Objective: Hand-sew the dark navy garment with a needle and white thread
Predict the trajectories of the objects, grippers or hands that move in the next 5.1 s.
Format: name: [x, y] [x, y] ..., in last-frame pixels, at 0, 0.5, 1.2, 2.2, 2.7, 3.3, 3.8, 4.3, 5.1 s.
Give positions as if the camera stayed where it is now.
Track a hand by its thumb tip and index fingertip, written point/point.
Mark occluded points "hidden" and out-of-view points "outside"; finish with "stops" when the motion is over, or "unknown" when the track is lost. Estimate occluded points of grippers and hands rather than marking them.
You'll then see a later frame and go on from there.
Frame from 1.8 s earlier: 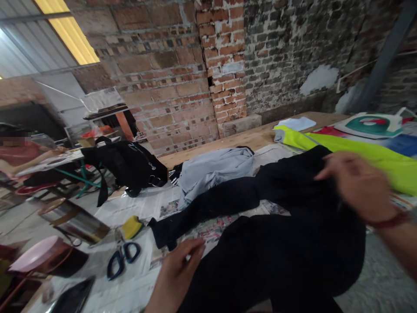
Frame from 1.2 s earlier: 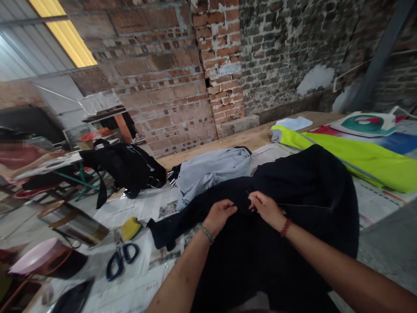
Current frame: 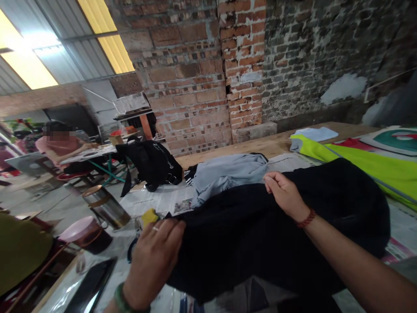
dark navy garment: [267, 230] [276, 233] [277, 223] [267, 201] [270, 212] [271, 211] [272, 210] [268, 217] [275, 204]
needle with white thread: hidden hidden hidden [231, 194] [237, 208] [239, 206] [240, 203] [239, 199] [237, 193]
left hand: [180, 235]/[188, 229] [199, 264]/[199, 272] [233, 200]/[238, 189] [221, 204]/[227, 199] [230, 206]/[232, 202] [235, 204]/[235, 205] [239, 208]/[240, 207] [236, 206]/[237, 204] [234, 204]/[234, 205]
right hand: [267, 178]/[265, 185] [270, 193]/[268, 196] [248, 177]/[247, 184] [235, 198]/[232, 202] [241, 212]/[240, 218] [242, 211]/[242, 216] [243, 208]/[240, 206] unknown

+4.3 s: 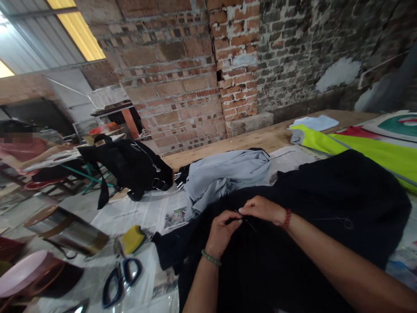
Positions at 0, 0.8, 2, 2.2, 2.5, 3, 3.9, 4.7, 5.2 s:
dark navy garment: [283, 233] [289, 213] [283, 224] [283, 225] [284, 226] [284, 241] [277, 217] [281, 223] [283, 227]
needle with white thread: [244, 211] [241, 203] [278, 143] [283, 130] [281, 135] [252, 200] [279, 216] [385, 242] [358, 211]
left hand: [241, 221]/[243, 219] [239, 218]/[238, 218] [236, 219]/[236, 219] [237, 220]/[236, 219] [237, 220]/[236, 221] [231, 249]/[233, 242] [236, 312]/[239, 305] [279, 301]/[288, 297] [279, 299]/[286, 291]

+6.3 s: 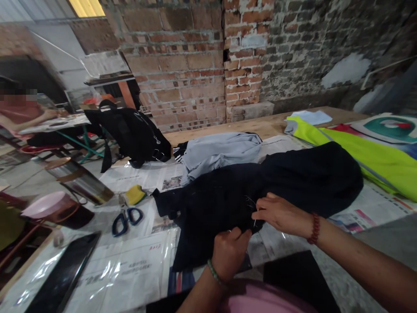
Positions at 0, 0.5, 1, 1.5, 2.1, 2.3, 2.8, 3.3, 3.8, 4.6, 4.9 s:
needle with white thread: [255, 222] [252, 222] [252, 224] [249, 226] [244, 223] [242, 227] [243, 226] [256, 215] [314, 163] [312, 143] [263, 200]
left hand: [246, 237]/[251, 234] [246, 236]/[250, 235] [246, 237]/[251, 234] [246, 236]/[251, 234] [242, 232]/[247, 232] [239, 229]/[245, 230] [240, 227]/[242, 231] [239, 226]/[240, 229] [239, 224]/[239, 229] [237, 227]/[239, 229] [236, 227]/[238, 227]
right hand: [262, 215]/[253, 221] [260, 221]/[253, 225] [258, 221]/[253, 227] [254, 223]/[248, 230] [250, 223]/[238, 219] [259, 208]/[248, 205] [248, 229]/[243, 229] [267, 219]/[263, 220] [317, 164]/[315, 162] [312, 142]/[313, 143] [267, 201]/[264, 200]

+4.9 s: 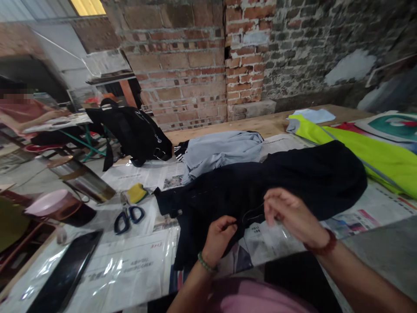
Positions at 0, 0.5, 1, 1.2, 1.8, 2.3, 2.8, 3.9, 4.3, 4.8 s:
needle with white thread: [265, 199] [243, 230] [243, 231] [243, 230] [241, 224] [241, 223] [244, 215] [270, 138] [280, 126] [237, 194]
left hand: [238, 226]/[239, 226] [238, 227]/[237, 227] [239, 230]/[241, 230] [240, 229]/[243, 231] [240, 229]/[244, 230] [240, 232]/[246, 230] [233, 229]/[239, 228] [229, 222]/[230, 222] [228, 221]/[230, 223] [233, 229]/[233, 226]
right hand: [269, 200]/[266, 200] [248, 237]/[248, 244] [248, 236]/[247, 243] [247, 235]/[247, 243] [256, 225]/[256, 230] [245, 227]/[241, 230] [244, 213]/[246, 217] [268, 142]/[269, 142] [278, 126]/[280, 125] [241, 193]/[237, 195]

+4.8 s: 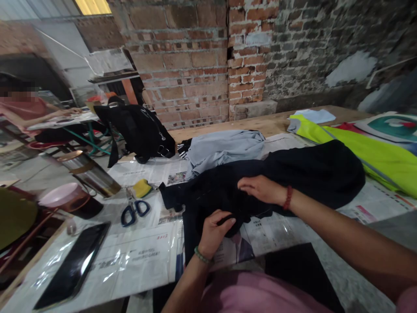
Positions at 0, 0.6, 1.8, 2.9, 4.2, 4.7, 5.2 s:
needle with white thread: [239, 188] [239, 209] [233, 218] [234, 209] [273, 129] [237, 216] [233, 221]
left hand: [235, 220]/[235, 218] [236, 218]/[237, 217] [231, 215]/[232, 218] [232, 214]/[228, 226] [232, 217]/[231, 221] [226, 218]/[225, 215] [228, 220]/[228, 219]
right hand: [243, 187]/[239, 189] [243, 205]/[238, 209] [240, 199]/[230, 194] [244, 205]/[239, 205] [271, 131]/[272, 131] [244, 217]/[240, 220] [238, 225]/[236, 231]

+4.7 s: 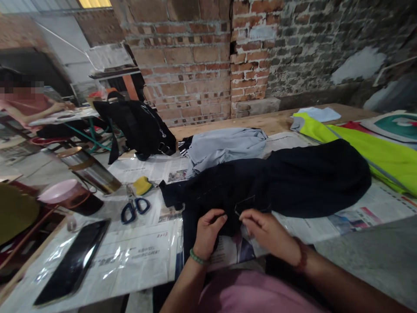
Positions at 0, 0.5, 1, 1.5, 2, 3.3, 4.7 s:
needle with white thread: [238, 216] [234, 220] [235, 219] [231, 215] [235, 214] [239, 181] [241, 207]
left hand: [227, 217]/[226, 214] [229, 220]/[229, 218] [234, 223]/[238, 224] [228, 221]/[233, 220] [226, 220]/[232, 219] [233, 221]/[235, 220] [231, 223]/[234, 220]
right hand: [246, 217]/[242, 220] [239, 224]/[237, 231] [238, 222]/[237, 226] [245, 201]/[236, 192] [238, 216]/[234, 213] [240, 180]/[241, 180] [245, 211]/[240, 208]

